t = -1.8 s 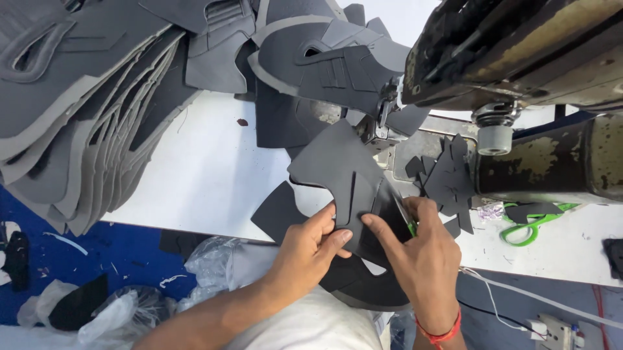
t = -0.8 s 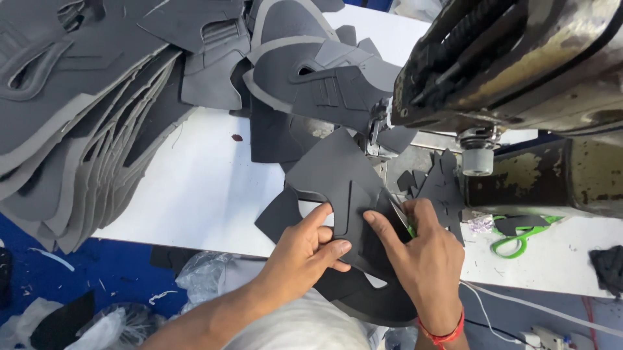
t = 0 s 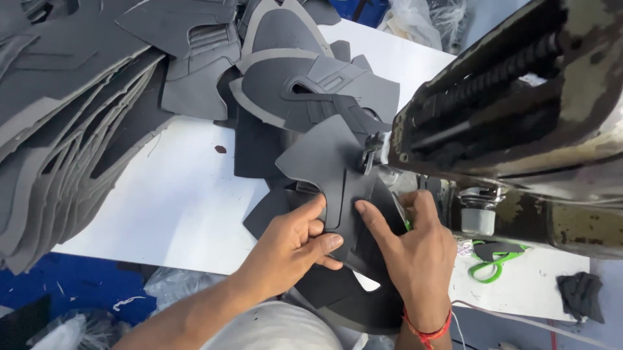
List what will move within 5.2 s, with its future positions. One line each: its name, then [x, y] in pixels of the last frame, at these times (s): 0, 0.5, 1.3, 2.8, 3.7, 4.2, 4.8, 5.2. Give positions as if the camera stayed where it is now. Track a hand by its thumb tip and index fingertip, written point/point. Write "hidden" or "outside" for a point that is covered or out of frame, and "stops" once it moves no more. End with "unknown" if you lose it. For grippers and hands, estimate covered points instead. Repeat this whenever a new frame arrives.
green thread snips: [404, 218] [416, 200] hidden [470, 244] [305, 208] [379, 223] [412, 225] [374, 236]
dark gray shoe upper: [349, 224] [356, 200] [355, 175] [353, 156] [353, 156] [353, 156] [329, 159] [330, 158]
dark gray shoe upper: [313, 95] [313, 95] [313, 95] [313, 95] [252, 98] [283, 35] stops
left hand: [339, 235]/[334, 217] [346, 201]/[332, 161] [359, 168]/[350, 136] [222, 138]/[241, 124] [262, 126]/[211, 140] [338, 126]/[308, 75] [330, 196]/[328, 175] [318, 164]/[322, 165]
right hand: [362, 207]/[402, 207] [375, 185]/[413, 178] [412, 166]/[400, 148] [485, 232]/[452, 220] [271, 199]/[309, 191] [347, 215]/[347, 221] [389, 202]/[388, 197] [349, 224]/[365, 208]

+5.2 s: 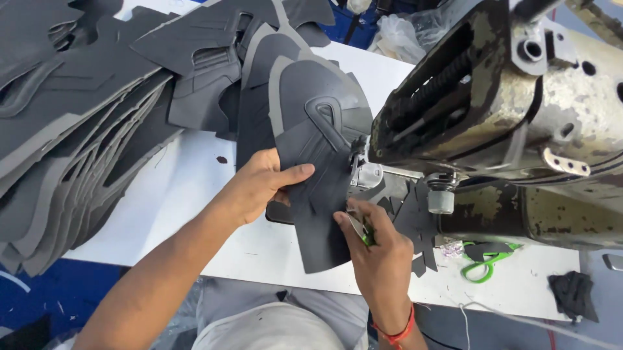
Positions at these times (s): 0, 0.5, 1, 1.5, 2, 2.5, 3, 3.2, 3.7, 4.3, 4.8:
green thread snips: [361, 227] [368, 223] [400, 183] [388, 193] [392, 219] [411, 213] [419, 188] [423, 193] [433, 205] [445, 220] [432, 260]
dark gray shoe upper: [319, 160] [325, 162] [314, 190] [322, 172] [327, 161] [326, 147] [323, 129] [332, 119] [303, 121] stops
dark gray shoe upper: [44, 83] [44, 83] [44, 83] [44, 83] [44, 83] [44, 83] [44, 83] [44, 83] [44, 83] [44, 83] [26, 105]
left hand: [309, 167]/[314, 169] [326, 140]/[323, 103] [342, 190]/[332, 168] [345, 158]/[356, 148] [328, 205]/[320, 157] [336, 178]/[342, 144] [339, 154]/[344, 123] [344, 147]/[346, 115] [304, 167]/[303, 140] [90, 127]/[55, 94] [88, 106]/[38, 53]
right hand: [339, 218]/[353, 203] [346, 217]/[359, 199] [370, 189]/[384, 166] [355, 194]/[378, 180] [362, 211]/[384, 215] [379, 198]/[391, 191] [400, 176]/[402, 166] [410, 186]/[405, 172] [417, 208]/[421, 205] [430, 209]/[439, 202] [408, 254]/[408, 247]

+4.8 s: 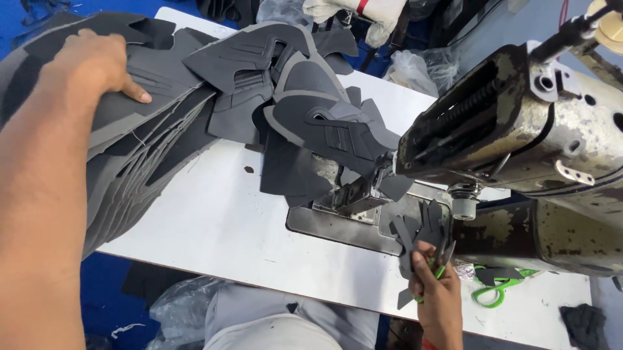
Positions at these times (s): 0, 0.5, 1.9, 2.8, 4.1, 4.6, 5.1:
green thread snips: [443, 262] [430, 262] [374, 279] [403, 257] [410, 202] [416, 187] [431, 191]
dark gray shoe upper: [112, 87] hidden [337, 240] [350, 232] [362, 180] [375, 156] [368, 155]
small dark gray strip: [406, 243] [415, 234] [363, 241] [363, 242] [373, 206] [374, 191] [381, 186]
right hand: [420, 256]/[421, 250] [410, 254]/[410, 255] [350, 271]/[356, 262] [379, 244]/[391, 236] [370, 195]/[411, 208] [387, 188]/[400, 175] [412, 195]/[398, 176]

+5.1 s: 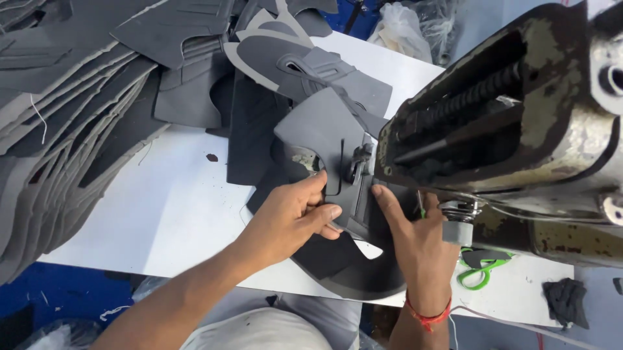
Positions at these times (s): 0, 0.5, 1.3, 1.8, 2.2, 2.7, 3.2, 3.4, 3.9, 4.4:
green thread snips: [422, 207] hidden hidden hidden hidden [374, 267] [295, 192] [323, 208] [378, 239] [376, 220]
dark gray shoe upper: [307, 76] [307, 76] [307, 76] [307, 76] [307, 76] [284, 88] [208, 111] [232, 122] [385, 92] [385, 92]
dark gray shoe upper: [336, 199] [342, 182] [340, 174] [340, 166] [325, 192] [325, 192] [325, 192] [325, 192] [326, 180] [324, 175]
left hand: [338, 206]/[331, 188] [346, 176]/[332, 175] [347, 152]/[343, 148] [339, 114]/[315, 101] [245, 166]/[252, 139] [258, 114]/[259, 127] [211, 142]/[210, 135] [213, 125]/[219, 119] [317, 190]/[319, 173] [313, 195]/[315, 169]
right hand: [399, 209]/[383, 187] [398, 171]/[394, 154] [400, 165]/[413, 145] [490, 178]/[479, 152] [450, 240]/[426, 233] [352, 259]/[377, 247] [268, 180]/[304, 187] [284, 187]/[304, 170] [356, 229]/[346, 227] [350, 213]/[342, 212]

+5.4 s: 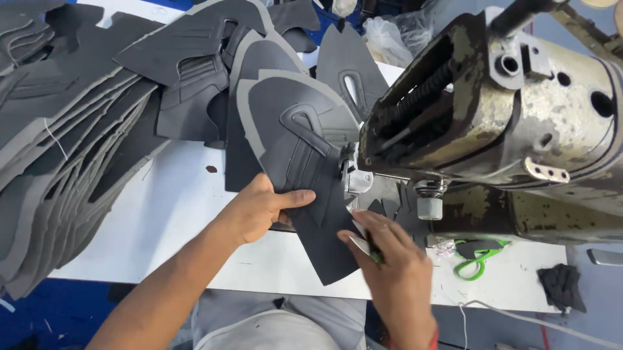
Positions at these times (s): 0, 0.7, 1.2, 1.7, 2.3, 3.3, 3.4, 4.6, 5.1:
green thread snips: [368, 248] [384, 207] [395, 181] [380, 192] [382, 211] hidden hidden [436, 233] [422, 267]
dark gray shoe upper: [310, 165] [309, 178] [302, 195] [305, 166] [306, 161] [312, 129] [314, 129] [276, 132] [276, 132]
dark gray shoe upper: [34, 87] [34, 87] [34, 87] [34, 87] [34, 87] [34, 87] [34, 87] [34, 87] [47, 118]
small dark gray strip: hidden hidden hidden hidden hidden hidden hidden [402, 237] [388, 240]
left hand: [310, 194]/[314, 189] [326, 176]/[331, 159] [328, 184]/[329, 163] [330, 155]/[337, 124] [313, 203]/[303, 155] [326, 151]/[330, 119] [327, 149]/[329, 115] [48, 79]/[34, 50] [70, 117]/[25, 79]
right hand: [354, 231]/[363, 213] [398, 218]/[399, 194] [361, 189]/[369, 165] [346, 194]/[364, 174] [355, 204]/[376, 211] [394, 174]/[388, 159] [397, 170]/[389, 155] [418, 226]/[425, 216] [396, 263]/[398, 253]

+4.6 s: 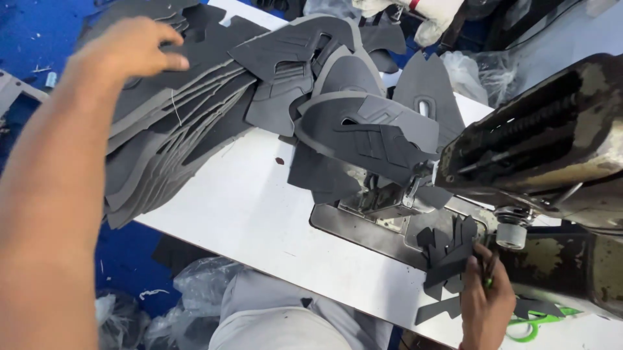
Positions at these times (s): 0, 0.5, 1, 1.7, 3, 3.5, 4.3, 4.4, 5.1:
green thread snips: [489, 272] [466, 304] [476, 291] [401, 291] [422, 262] [435, 231] [444, 202] [444, 201] [466, 211]
dark gray shoe upper: [156, 73] [161, 86] [238, 138] [357, 250] [366, 246] [376, 234] [381, 204] [385, 204] [389, 184]
small dark gray strip: [450, 267] [434, 268] [446, 251] [382, 251] [380, 246] [390, 228] [398, 206] [399, 206] [413, 193]
left hand: [181, 54]/[177, 30] [183, 88]/[160, 52] [195, 143]/[176, 152] [356, 251]/[347, 265] [361, 257]/[349, 256] [374, 242]/[364, 241] [382, 207]/[361, 207] [383, 204]/[361, 204] [393, 191]/[374, 190]
right hand: [471, 261]/[480, 252] [438, 293]/[441, 284] [448, 282]/[455, 271] [379, 278]/[374, 280] [397, 247]/[418, 247] [394, 222]/[437, 225] [400, 188]/[441, 188] [401, 188]/[441, 186] [452, 215]/[436, 185]

